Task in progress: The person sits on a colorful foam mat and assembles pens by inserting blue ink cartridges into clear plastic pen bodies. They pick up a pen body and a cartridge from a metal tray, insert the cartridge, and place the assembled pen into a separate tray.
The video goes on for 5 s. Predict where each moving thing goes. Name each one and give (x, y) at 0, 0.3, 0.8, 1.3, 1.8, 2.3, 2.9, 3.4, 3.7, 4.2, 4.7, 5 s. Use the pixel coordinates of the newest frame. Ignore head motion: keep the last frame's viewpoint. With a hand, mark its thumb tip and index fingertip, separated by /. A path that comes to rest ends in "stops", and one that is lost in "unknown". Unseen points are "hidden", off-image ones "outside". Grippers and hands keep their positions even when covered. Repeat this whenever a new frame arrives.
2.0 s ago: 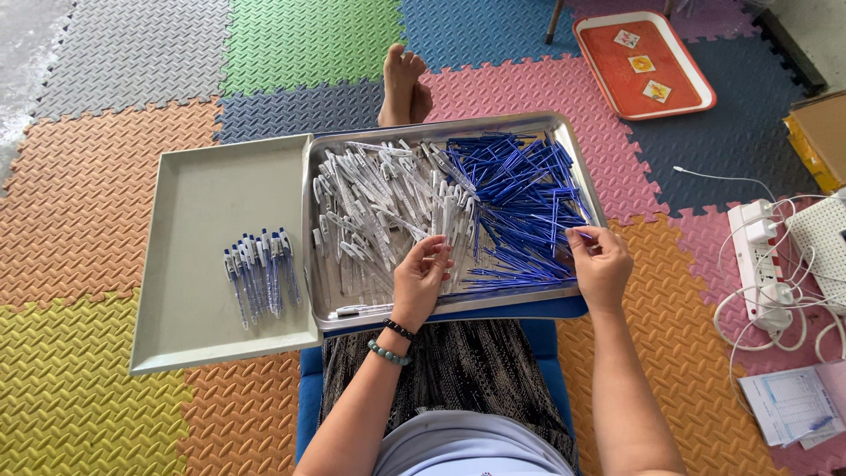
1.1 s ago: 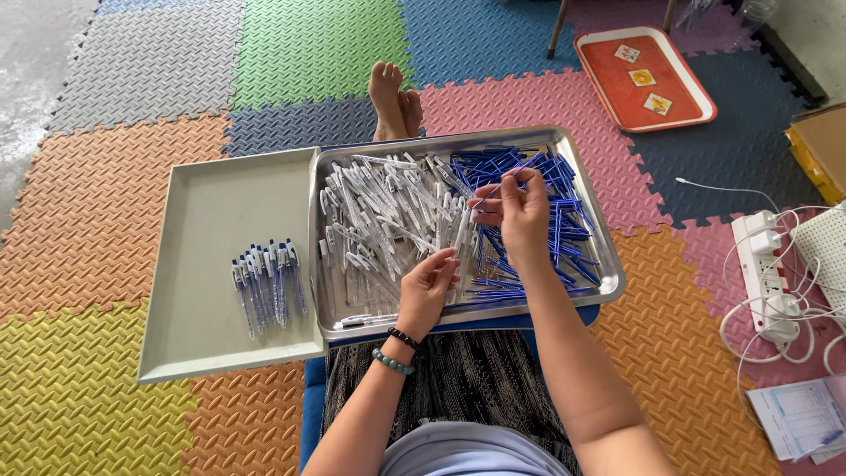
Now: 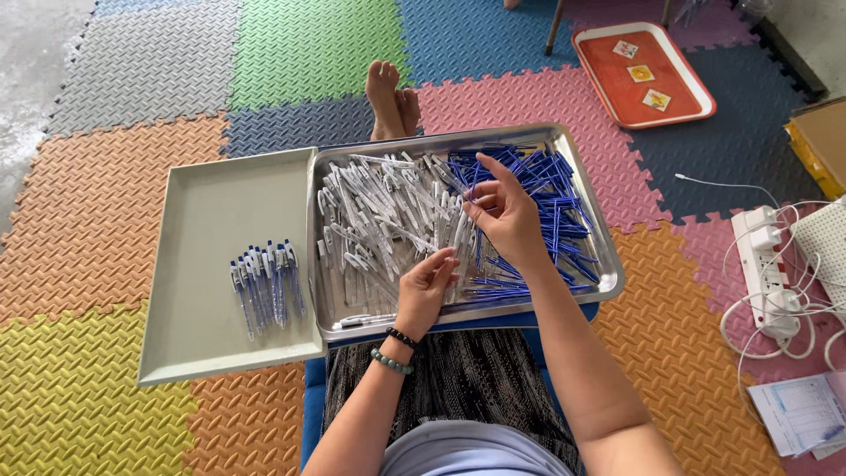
thin blue ink cartridge: (469, 198) (466, 210) (464, 214) (461, 222) (453, 243) (450, 242) (450, 243) (450, 245) (449, 245) (451, 244) hidden hidden
blue pen insert: hidden hidden hidden hidden hidden hidden hidden hidden hidden (487, 242) (473, 252) (473, 265)
right hand: (468, 207)/(484, 156) (473, 197)/(485, 158) (468, 196)/(474, 171) (468, 201)/(470, 185) (486, 202)/(508, 167) (508, 228)/(512, 229) (522, 265)/(523, 263) (513, 244)/(514, 241) (488, 247)/(495, 243) (491, 247)/(498, 245) (475, 261)/(469, 248) (455, 275)/(457, 264)

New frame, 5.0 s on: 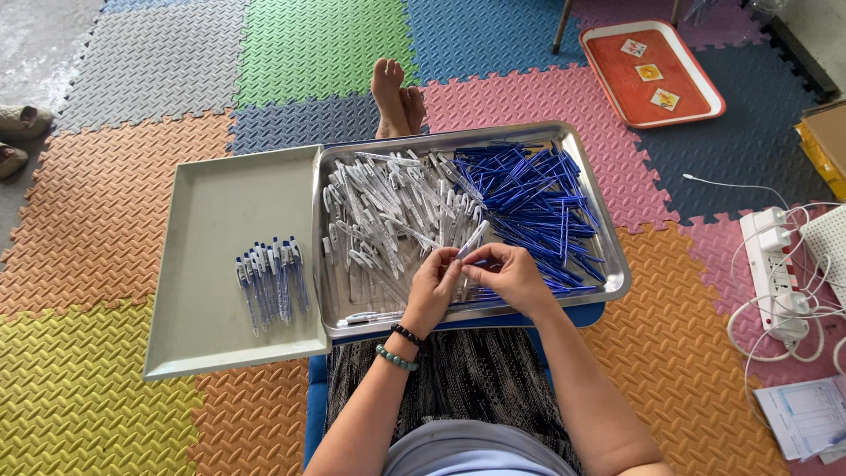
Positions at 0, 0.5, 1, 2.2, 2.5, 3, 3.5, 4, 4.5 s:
blue pen insert: (478, 263) (489, 218) (481, 204) (481, 207) (482, 207) (474, 220) stops
right hand: (460, 273)/(462, 262) (500, 207)/(511, 179) (475, 218)/(484, 184) (483, 210)/(485, 192) (481, 210)/(484, 195) (475, 213)/(475, 209) (476, 218)/(476, 214) (475, 219)/(477, 219) (474, 219)/(479, 220)

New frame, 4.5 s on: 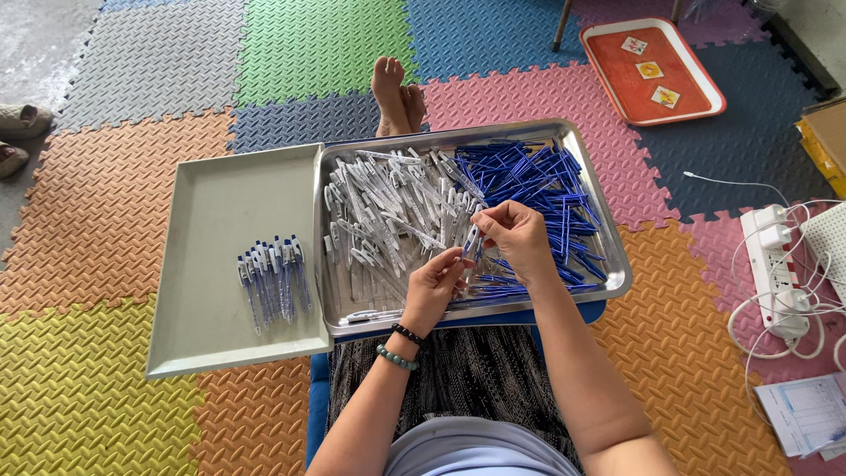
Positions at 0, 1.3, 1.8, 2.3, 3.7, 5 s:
right hand: (475, 217)/(480, 218) (477, 214)/(473, 213) (475, 216)/(480, 219) (477, 213)/(490, 223) (475, 209)/(486, 219) (500, 243)/(501, 242)

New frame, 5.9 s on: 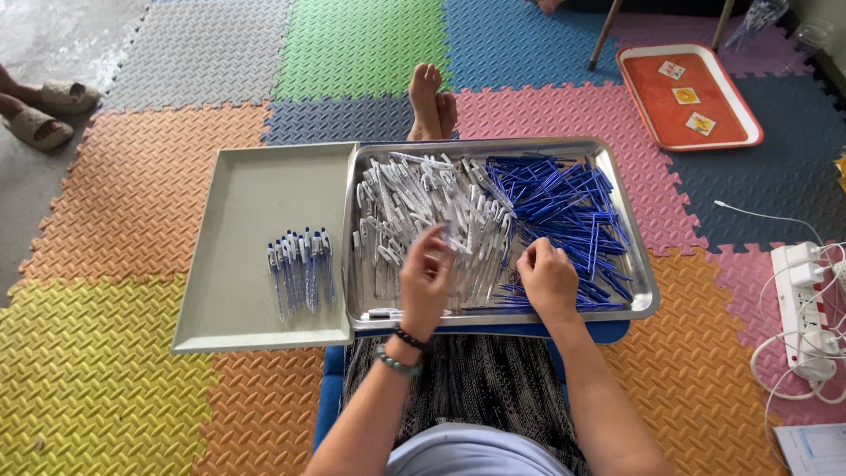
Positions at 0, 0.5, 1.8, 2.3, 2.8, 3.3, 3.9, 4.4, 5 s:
clear pen body with white clip: (447, 243) hidden (244, 310) stops
clear pen body with white clip: hidden hidden hidden hidden hidden hidden (466, 243) (483, 255) (495, 264)
small metal pen spring: hidden hidden (499, 265) (496, 265) (491, 266) (521, 256) (525, 251) (520, 252) (510, 237)
left hand: (454, 250)/(446, 227) (288, 274)/(276, 255) (495, 270)/(495, 267) (486, 264)/(488, 265) (492, 269)/(489, 267) (460, 233)/(435, 218) (475, 262)/(469, 246) (488, 279)/(482, 262) (492, 284)/(491, 266)
right hand: (527, 257)/(531, 259) (534, 249)/(529, 239) (497, 271)/(502, 264) (500, 265)/(499, 259) (490, 276)/(491, 264) (521, 261)/(522, 257) (529, 259)/(526, 248) (522, 258)/(523, 250) (511, 237)/(517, 231)

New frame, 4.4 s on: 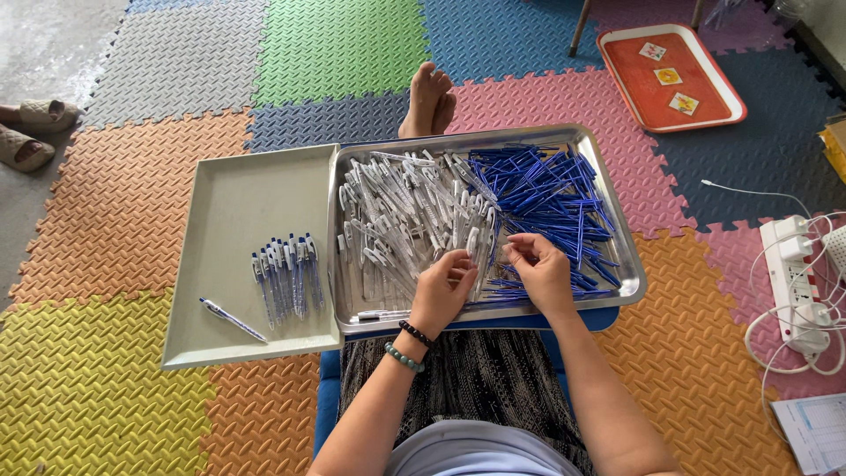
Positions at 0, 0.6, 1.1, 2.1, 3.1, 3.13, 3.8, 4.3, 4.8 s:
thin blue ink cartridge: hidden hidden hidden hidden hidden hidden (496, 255) (492, 257) (519, 210)
small metal pen spring: (505, 243) (493, 229) hidden hidden hidden hidden hidden hidden hidden
right hand: (507, 249)/(508, 241) (493, 229)/(499, 222) (490, 235)/(495, 226) (491, 237)/(491, 236) (571, 237)/(574, 225) (571, 237)/(574, 225) (501, 257)/(496, 253) (498, 253)/(506, 239) (532, 201)/(551, 179)

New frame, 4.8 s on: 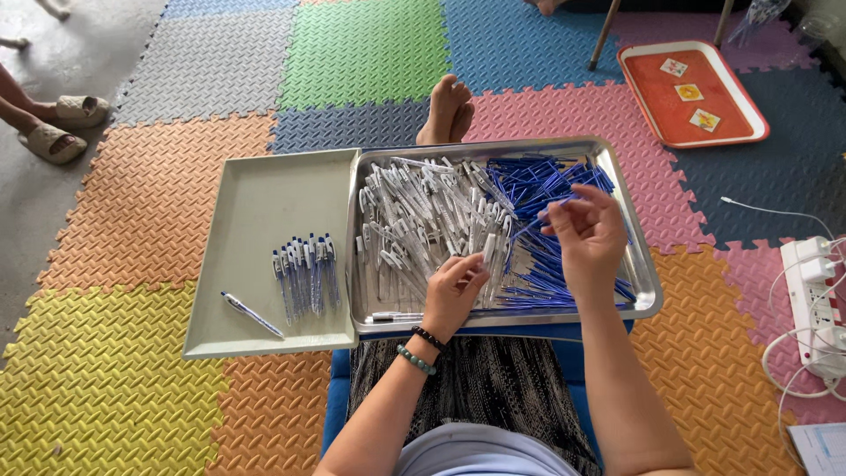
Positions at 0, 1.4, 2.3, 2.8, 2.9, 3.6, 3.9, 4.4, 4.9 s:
clear pen body with white clip: (486, 257) (490, 250) (471, 247) (474, 247) (475, 247) (487, 254) stops
thin blue ink cartridge: (539, 217) (506, 227) (470, 256) (473, 257) (475, 257) hidden hidden hidden hidden
blue pen insert: hidden hidden hidden hidden hidden (498, 250) (524, 219) (514, 222) (510, 224)
right hand: (553, 208)/(573, 187) (511, 217)/(517, 203) (556, 254)/(554, 252) (555, 272)/(555, 272) (554, 270)/(554, 270) (504, 243)/(507, 236) (528, 213)/(534, 202) (515, 217)/(522, 206) (506, 223)/(514, 211)

